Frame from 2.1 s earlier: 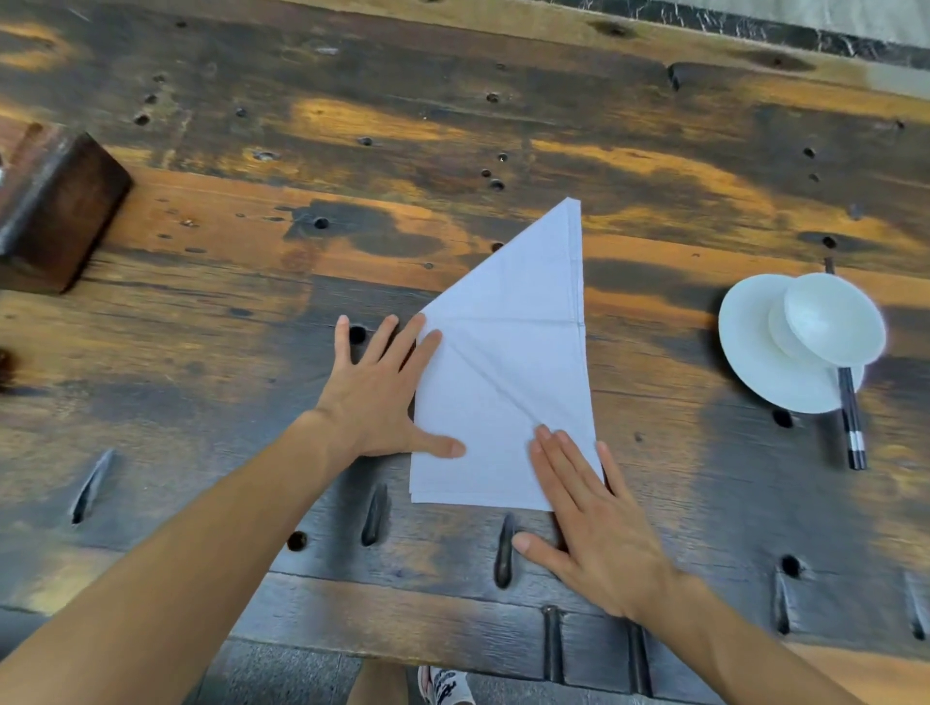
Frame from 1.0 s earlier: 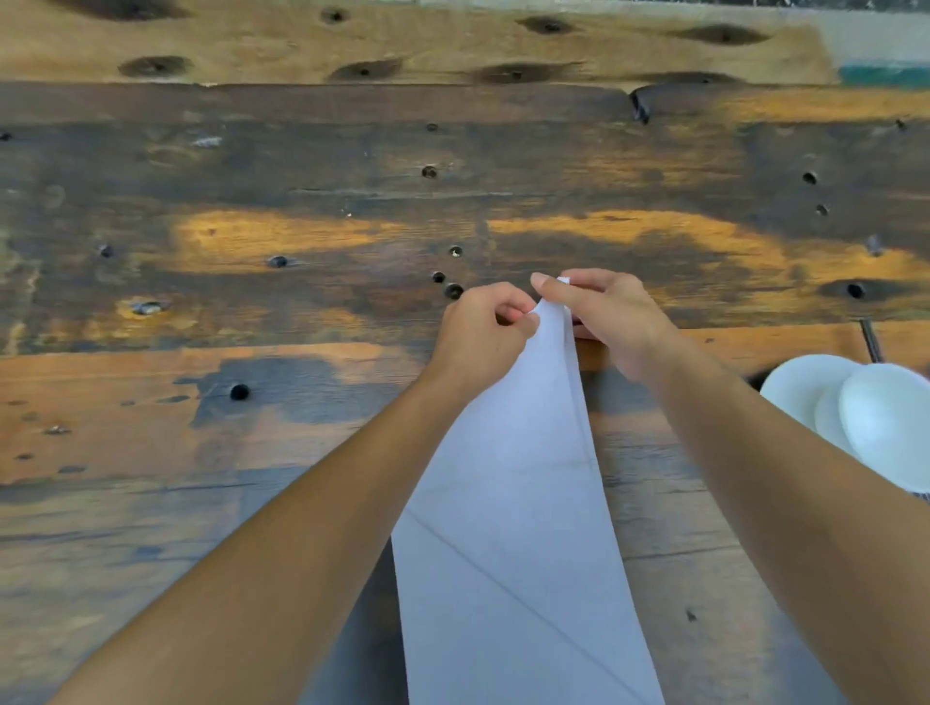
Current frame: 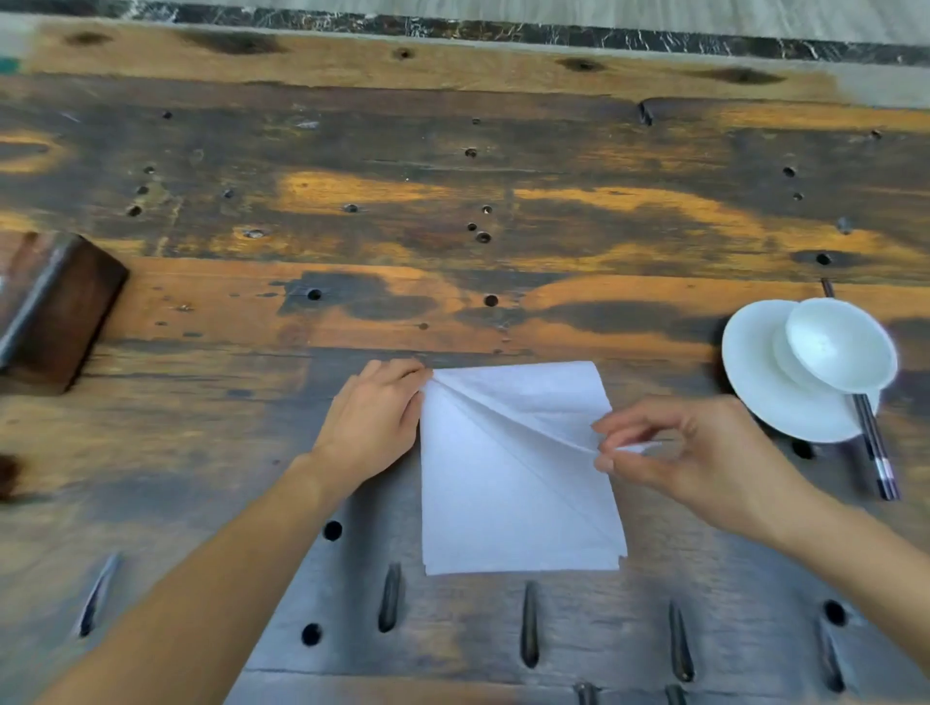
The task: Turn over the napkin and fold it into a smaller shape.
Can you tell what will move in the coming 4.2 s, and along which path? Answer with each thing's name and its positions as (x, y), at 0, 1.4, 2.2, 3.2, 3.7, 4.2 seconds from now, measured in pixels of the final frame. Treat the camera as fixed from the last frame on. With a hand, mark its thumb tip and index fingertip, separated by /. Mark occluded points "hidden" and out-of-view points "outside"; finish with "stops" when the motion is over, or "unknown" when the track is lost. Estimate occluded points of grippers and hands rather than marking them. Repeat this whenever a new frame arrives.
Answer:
white cloth napkin: (517, 468) (528, 425) (542, 384) (536, 396) (540, 403) (542, 400)
left hand: (414, 395)/(425, 375) (479, 440)/(478, 394) (470, 453)/(455, 391) (472, 435)/(447, 385) (466, 429)/(444, 385) (464, 429)/(439, 389)
right hand: (599, 468)/(598, 444) (660, 483)/(630, 436) (439, 415)/(462, 369) (577, 418)/(614, 367) (593, 435)/(631, 399) (536, 428)/(579, 380)

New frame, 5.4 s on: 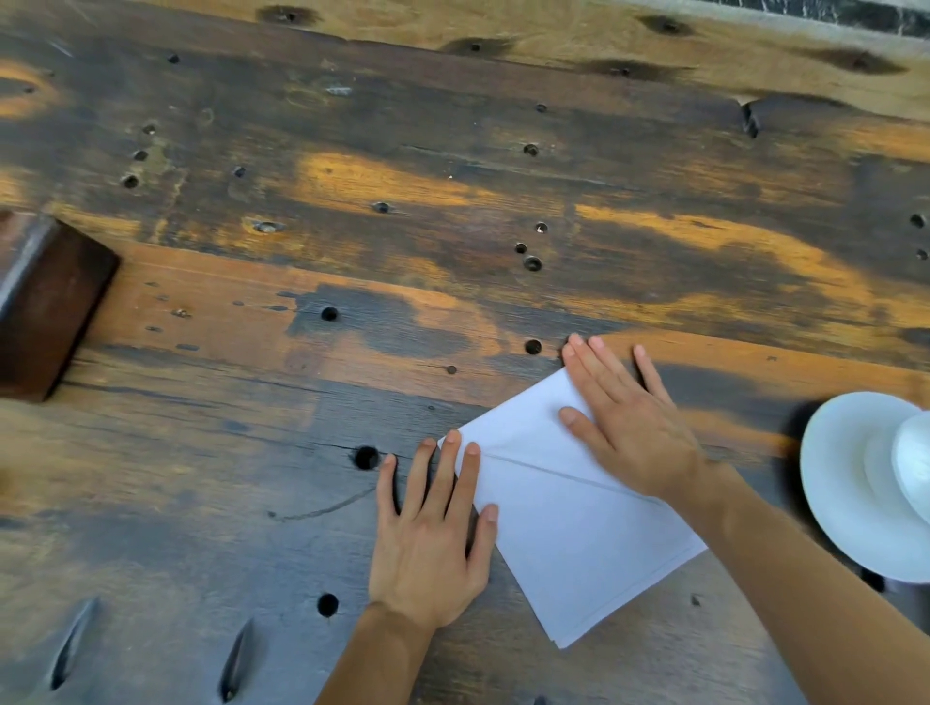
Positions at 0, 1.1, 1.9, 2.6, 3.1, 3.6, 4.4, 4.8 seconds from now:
white cloth napkin: (570, 497) (583, 491) (581, 491) (590, 459) (573, 429) stops
left hand: (484, 508)/(465, 450) (486, 509)/(465, 449) (523, 576)/(529, 559) (516, 508)/(505, 467) (500, 422)/(485, 439) (507, 406)/(481, 421) (503, 380)/(490, 376) (540, 423)/(552, 375)
right hand: (567, 405)/(570, 347) (662, 418)/(664, 368) (585, 628)/(585, 597) (633, 518)/(646, 535) (634, 431)/(646, 447) (631, 421)/(645, 442) (630, 415)/(643, 437) (587, 391)/(617, 354)

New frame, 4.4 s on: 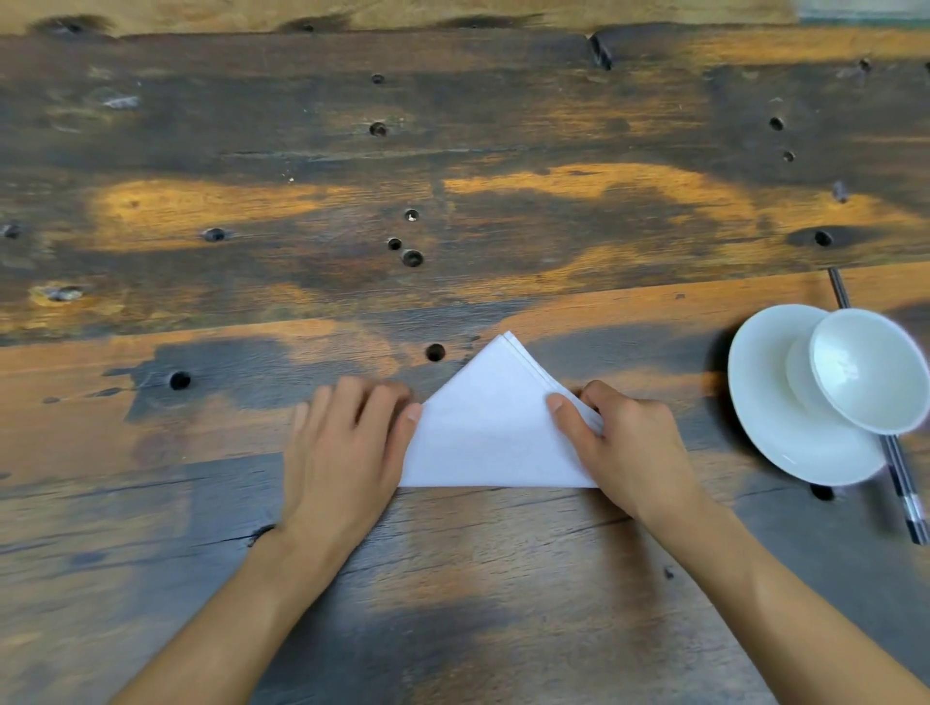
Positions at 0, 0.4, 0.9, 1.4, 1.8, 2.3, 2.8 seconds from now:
white cloth napkin: (500, 424) (497, 429) (501, 429) (487, 401) (483, 403) (483, 398) (476, 385)
left hand: (407, 404)/(394, 402) (463, 439)/(465, 378) (470, 443)/(466, 376) (494, 490)/(462, 367) (448, 562)/(454, 362) (447, 564)/(456, 362) (464, 555)/(442, 355)
right hand: (556, 400)/(576, 418) (503, 390)/(525, 338) (531, 420)/(541, 356) (521, 348)/(540, 279) (462, 584)/(450, 484) (573, 392)/(566, 324) (439, 478)/(437, 385)

